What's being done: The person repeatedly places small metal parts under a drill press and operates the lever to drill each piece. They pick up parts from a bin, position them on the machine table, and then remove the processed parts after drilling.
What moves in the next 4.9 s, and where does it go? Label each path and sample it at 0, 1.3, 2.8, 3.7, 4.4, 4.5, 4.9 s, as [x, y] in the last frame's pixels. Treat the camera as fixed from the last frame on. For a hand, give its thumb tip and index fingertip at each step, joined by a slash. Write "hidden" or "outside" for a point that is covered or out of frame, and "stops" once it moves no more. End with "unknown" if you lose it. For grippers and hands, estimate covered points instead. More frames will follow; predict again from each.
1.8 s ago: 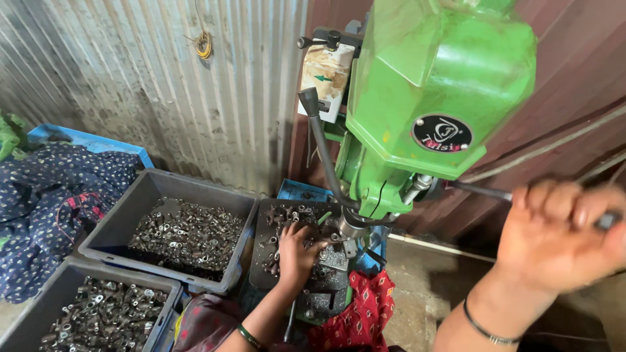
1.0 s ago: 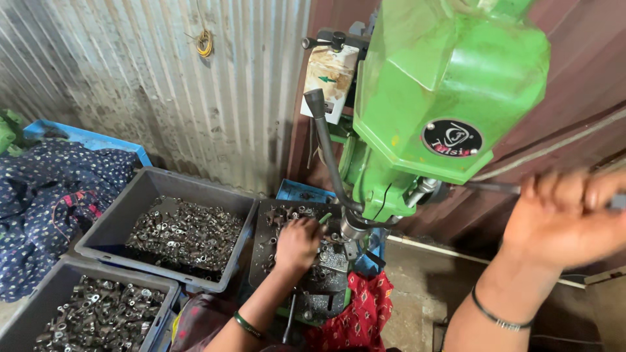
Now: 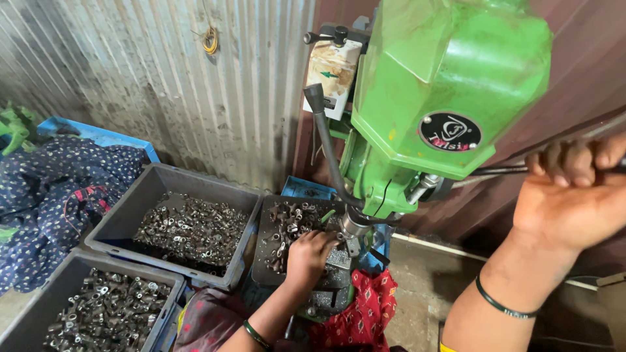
drill press feed lever: [523, 169] hidden [532, 197] [546, 178] [532, 211] [516, 232] [509, 243]
left hand: [336, 244]/[333, 238] [271, 224]/[265, 207] [349, 233]/[346, 224] [347, 230]/[342, 231] [345, 239]/[345, 229] [345, 239]/[343, 227] [336, 234]/[331, 221]

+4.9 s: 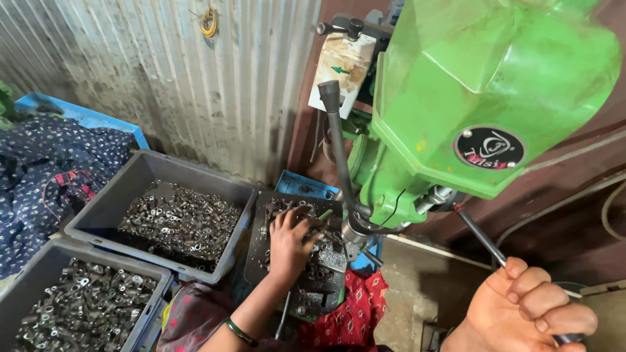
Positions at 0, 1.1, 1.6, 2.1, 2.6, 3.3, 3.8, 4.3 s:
drill press feed lever: [500, 257] [535, 175] [534, 181] [493, 251] [496, 250] [523, 208] [493, 255] [536, 191]
left hand: [323, 236]/[318, 222] [270, 228]/[261, 216] [334, 243]/[327, 229] [335, 244]/[327, 232] [326, 237]/[325, 231] [327, 245]/[325, 236] [321, 236]/[313, 218] [310, 231]/[305, 223]
right hand: [583, 341]/[543, 319] outside/[602, 195] outside/[600, 203] [591, 320]/[547, 308] [593, 334]/[549, 306] outside/[589, 254] [572, 339]/[532, 316] outside/[598, 228]

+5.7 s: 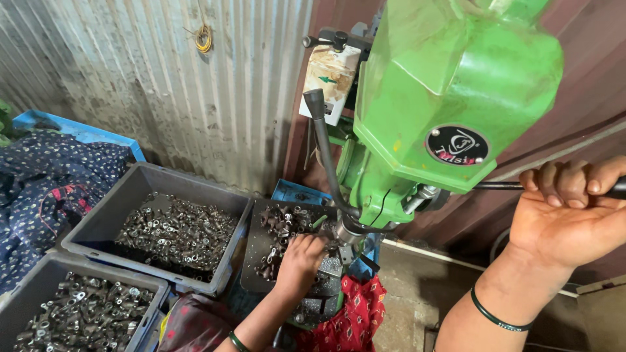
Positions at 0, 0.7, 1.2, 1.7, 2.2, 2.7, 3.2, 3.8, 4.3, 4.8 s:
drill press feed lever: [518, 186] [485, 254] [501, 233] [517, 164] [517, 170] [519, 199] [491, 256] [530, 182] [526, 181] [523, 184]
small metal part: hidden hidden hidden [310, 244] [333, 243] [331, 241] [331, 244] hidden hidden hidden
left hand: [323, 254]/[324, 240] [327, 247]/[318, 228] [297, 228]/[289, 207] [314, 238]/[311, 230] [325, 250]/[323, 241] [324, 247]/[324, 240] [323, 248]/[324, 242] [257, 216]/[250, 198] [267, 217]/[261, 211] [326, 255]/[323, 237]
right hand: outside/[582, 209] [577, 325]/[534, 306] [612, 298]/[557, 278] outside/[579, 171] outside/[578, 181] outside/[579, 240] [564, 328]/[535, 322] [613, 180]/[590, 205] [622, 181]/[591, 203] outside/[590, 205]

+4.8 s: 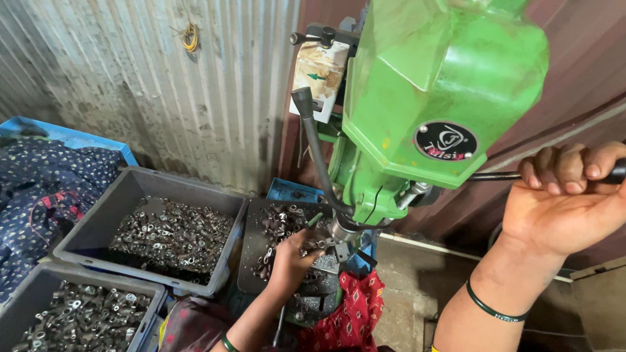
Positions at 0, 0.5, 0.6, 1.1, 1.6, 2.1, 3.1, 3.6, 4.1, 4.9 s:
drill press feed lever: [515, 176] [511, 174] [512, 175] [509, 177] [507, 180] [477, 251] [502, 206] [505, 184] [479, 248] [512, 178]
left hand: [322, 253]/[318, 236] [322, 246]/[319, 230] [321, 244]/[316, 229] [321, 244]/[317, 237] [319, 246]/[318, 238] [317, 246]/[318, 238] [316, 252]/[314, 242] [311, 251]/[312, 241] [319, 244]/[313, 232] [278, 244]/[271, 226]
right hand: outside/[580, 195] outside/[576, 194] outside/[575, 196] outside/[572, 198] [616, 206]/[569, 218] [548, 319]/[519, 314] outside/[576, 238] outside/[574, 201] [566, 317]/[521, 305] [596, 175]/[575, 202]

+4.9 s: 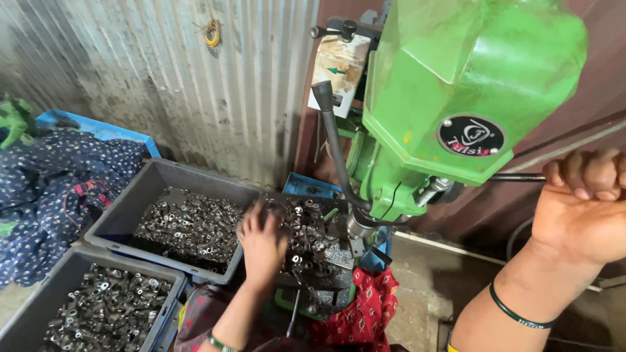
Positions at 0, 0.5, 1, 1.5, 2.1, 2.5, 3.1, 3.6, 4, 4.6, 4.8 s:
drill press feed lever: [539, 178] [535, 175] [534, 175] [519, 217] [509, 240] [537, 156] [530, 190] [498, 248] [526, 202] [528, 171] [526, 172]
small metal part: hidden [300, 240] [335, 237] [336, 239] hidden hidden hidden hidden hidden hidden hidden
left hand: [295, 237]/[288, 219] [308, 249]/[303, 236] [338, 247]/[337, 227] [341, 244]/[334, 225] [316, 228]/[302, 206] [334, 229]/[331, 238] [335, 239]/[336, 229] [335, 242]/[334, 232] [329, 242]/[328, 232] [289, 237]/[279, 230] [294, 237]/[288, 230]
right hand: outside/[608, 205] outside/[606, 200] outside/[609, 196] outside/[582, 271] [624, 322]/[570, 295] outside/[608, 160] outside/[591, 229] [580, 327]/[542, 310] outside/[598, 233] outside/[592, 186] outside/[591, 188]

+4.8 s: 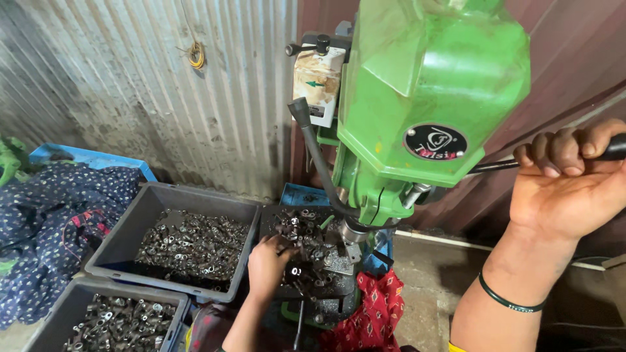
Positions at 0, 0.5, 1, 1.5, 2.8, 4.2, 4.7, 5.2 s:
drill press feed lever: [513, 164] [512, 164] [489, 242] [501, 235] [495, 243] [519, 171] [517, 171] [514, 169]
small metal part: [288, 248] [323, 247] [329, 245] [341, 244] [336, 244] hidden hidden hidden
left hand: [294, 248]/[287, 242] [329, 249]/[325, 242] [329, 251]/[326, 245] [335, 245]/[328, 241] [335, 248]/[330, 238] [314, 244]/[308, 229] [342, 257]/[333, 240] [337, 243]/[329, 235]
right hand: outside/[576, 175] outside/[580, 175] [583, 313]/[543, 303] [618, 316]/[562, 288] [572, 306]/[547, 300] outside/[601, 179] outside/[595, 174] outside/[589, 184]

